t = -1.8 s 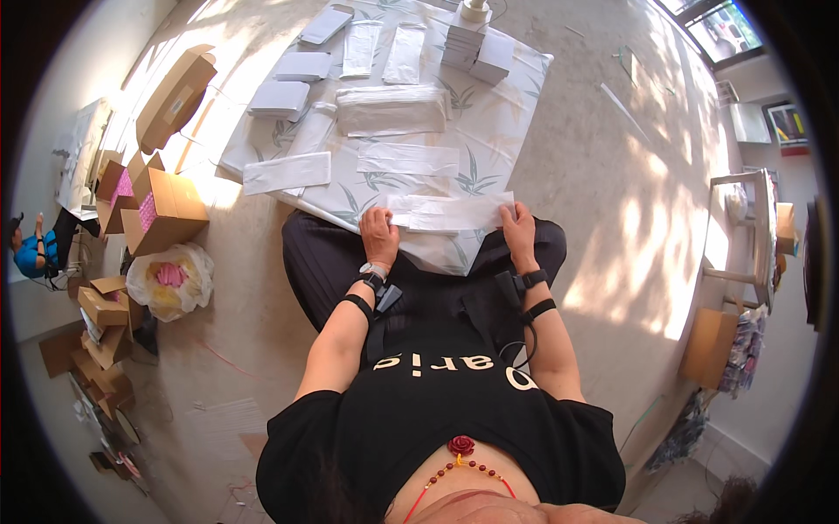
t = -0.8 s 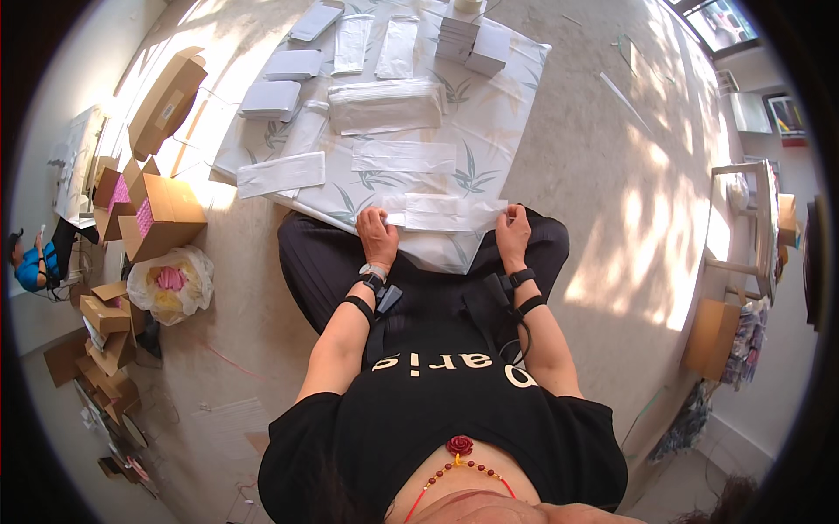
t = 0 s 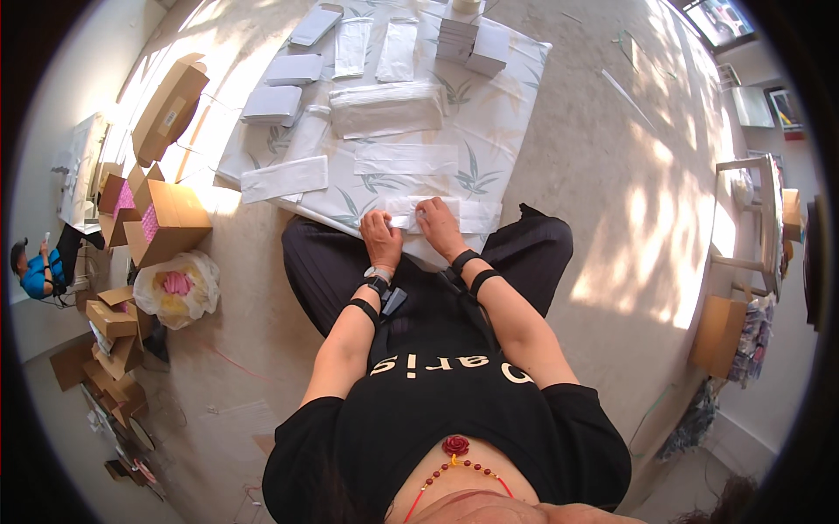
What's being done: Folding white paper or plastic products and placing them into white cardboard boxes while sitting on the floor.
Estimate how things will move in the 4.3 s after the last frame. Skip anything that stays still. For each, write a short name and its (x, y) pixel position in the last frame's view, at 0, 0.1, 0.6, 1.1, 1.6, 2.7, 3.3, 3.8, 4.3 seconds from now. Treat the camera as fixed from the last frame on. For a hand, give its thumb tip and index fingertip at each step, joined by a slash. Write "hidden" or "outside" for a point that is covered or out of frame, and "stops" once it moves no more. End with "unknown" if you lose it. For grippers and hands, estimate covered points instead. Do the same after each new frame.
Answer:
thin white tissue strip: (454, 214) (452, 214) (434, 211) (446, 212) (449, 209) (442, 215) (456, 211) (464, 212) (443, 216)
left hand: (392, 224)/(387, 217) (391, 223)/(386, 217) (382, 213)/(376, 212) (403, 217)/(397, 216) (428, 224)/(414, 215) (440, 240)/(427, 201) (443, 236)/(431, 198) (451, 222)/(449, 197) (432, 179)/(434, 172)
right hand: (419, 219)/(419, 207) (418, 219)/(417, 207) (412, 225)/(411, 203) (410, 226)/(409, 201) (425, 217)/(422, 195) (455, 211)/(460, 191) (499, 202)/(493, 205) (496, 211)/(496, 210) (497, 214)/(507, 209)

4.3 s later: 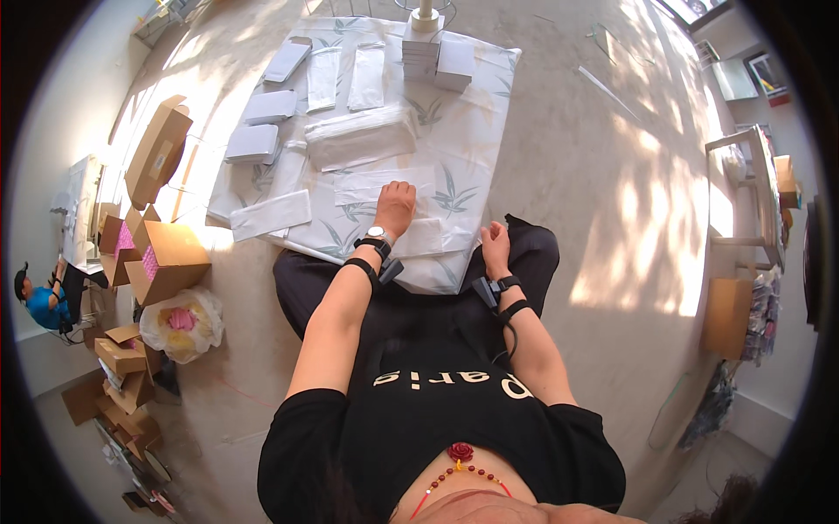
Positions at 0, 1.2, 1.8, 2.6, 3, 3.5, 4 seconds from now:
thin white tissue strip: (376, 185) (383, 230) (396, 235) (401, 236) (405, 227) (402, 236) (402, 236)
thin white tissue strip: hidden hidden hidden hidden (365, 232) (325, 234) (324, 233)
left hand: (411, 202)/(412, 194) (382, 234)/(379, 230) (397, 235)/(391, 228) (395, 232)/(392, 228) (342, 228)/(341, 225) (300, 240)/(297, 246) (347, 252)/(323, 240)
right hand: (481, 228)/(491, 222) (388, 232)/(391, 224) (403, 229)/(405, 227) (410, 228)/(410, 229) (425, 226)/(420, 227) (437, 235)/(432, 242) (434, 241)/(432, 247)

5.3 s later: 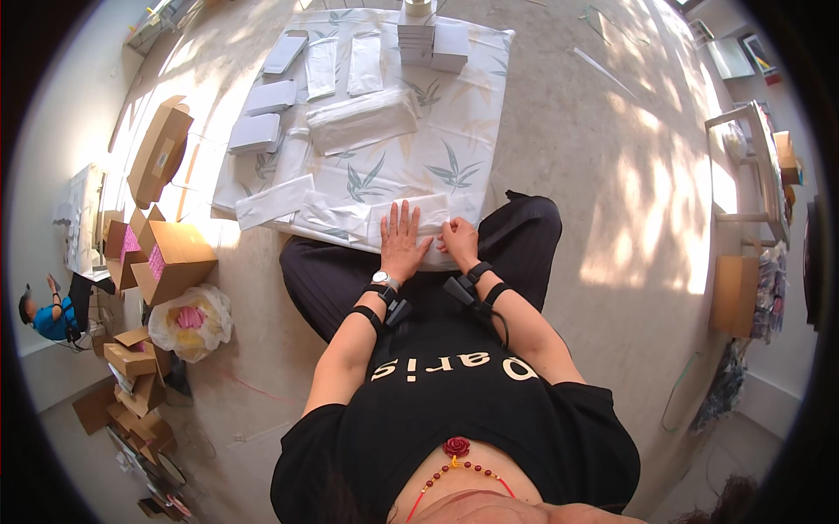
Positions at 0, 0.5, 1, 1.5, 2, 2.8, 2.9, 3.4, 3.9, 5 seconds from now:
thin white tissue strip: (414, 214) (416, 213) (437, 212) (442, 212) (434, 212) (423, 211) stops
left hand: (430, 240)/(417, 206) (430, 241)/(416, 207) (445, 221)/(440, 194) (452, 231)/(442, 200) (461, 239)/(443, 198) (407, 213)/(398, 221) (407, 213)/(397, 221) (405, 216)/(396, 221) (405, 216)/(396, 221) (439, 249)/(444, 219)
right hand: (443, 222)/(443, 228) (448, 217)/(450, 223) (477, 212)/(471, 216) (487, 208)/(486, 203) (459, 200)/(459, 193) (466, 199)/(460, 195) (464, 200)/(458, 194) (448, 199)/(442, 192) stops

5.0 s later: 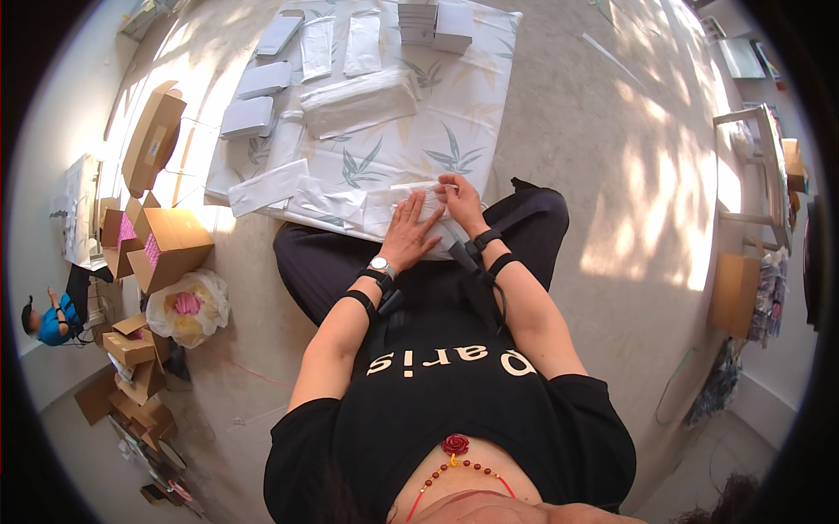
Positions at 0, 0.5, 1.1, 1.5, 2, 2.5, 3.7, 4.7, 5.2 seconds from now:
thin white tissue strip: (332, 202) (332, 202) (339, 202) (347, 199) (361, 192) (382, 182) (436, 196) (440, 198) (407, 202)
left hand: (438, 237)/(443, 206) (398, 213)/(387, 198) (313, 196)/(298, 196) (315, 192)/(308, 193) (349, 184)/(332, 181) (376, 216)/(326, 208) (380, 219)/(379, 211) (382, 218)/(380, 210) (362, 212)/(359, 213)
right hand: (446, 187)/(440, 179) (433, 197)/(431, 179) (396, 232)/(401, 194) (396, 223)/(402, 189) (349, 183)/(371, 175) (385, 167)/(387, 161) (482, 182)/(485, 175) (403, 209)/(401, 199) (401, 213)/(396, 197)

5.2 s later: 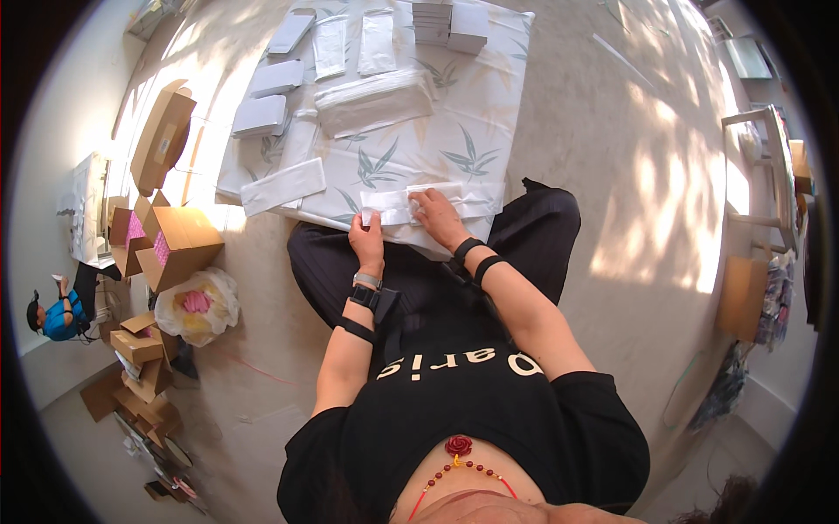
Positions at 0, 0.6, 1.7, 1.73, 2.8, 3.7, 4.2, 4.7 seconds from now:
thin white tissue strip: (422, 203) (431, 200) (436, 197) (437, 196) (441, 199) (465, 196) (440, 197) (437, 199)
left hand: (377, 213)/(373, 214) (396, 207)/(395, 203) (434, 215)/(428, 201) (428, 212)/(422, 199) (440, 231)/(419, 193) (458, 214)/(455, 186) (444, 202)/(436, 182) (423, 197)/(419, 205)
right hand: (416, 214)/(411, 197) (412, 219)/(408, 192) (453, 198)/(458, 178) (453, 198)/(458, 177) (471, 189)/(477, 171) (499, 189)/(505, 182) (454, 195)/(460, 182) (469, 196)/(468, 186)

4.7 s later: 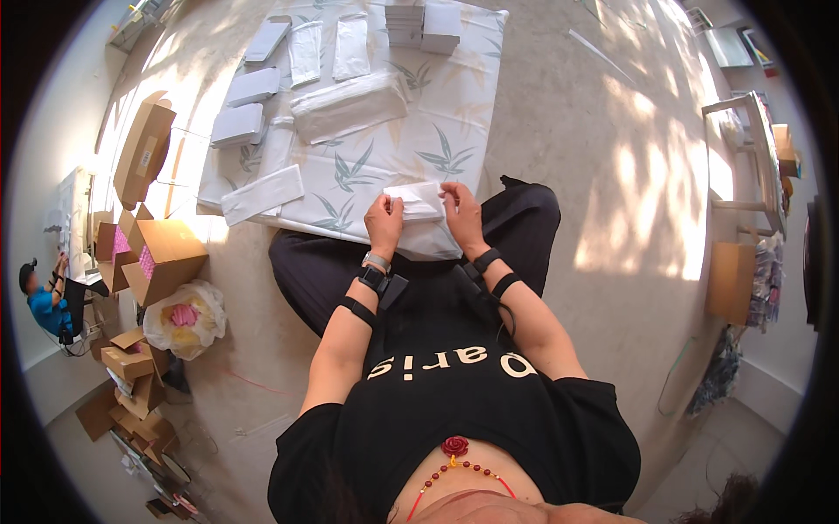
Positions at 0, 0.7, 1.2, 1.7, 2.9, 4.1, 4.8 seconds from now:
left hand: (401, 199)/(396, 207) (393, 207)/(384, 208) (425, 222)/(414, 190) (423, 225)/(413, 192) (426, 225)/(411, 192) (381, 243)/(361, 213) (368, 281)/(408, 243)
right hand: (446, 196)/(444, 185) (437, 192)/(431, 183) (434, 194)/(431, 184) (416, 211)/(414, 189) (482, 272)/(457, 268) outside (392, 318)/(386, 316)

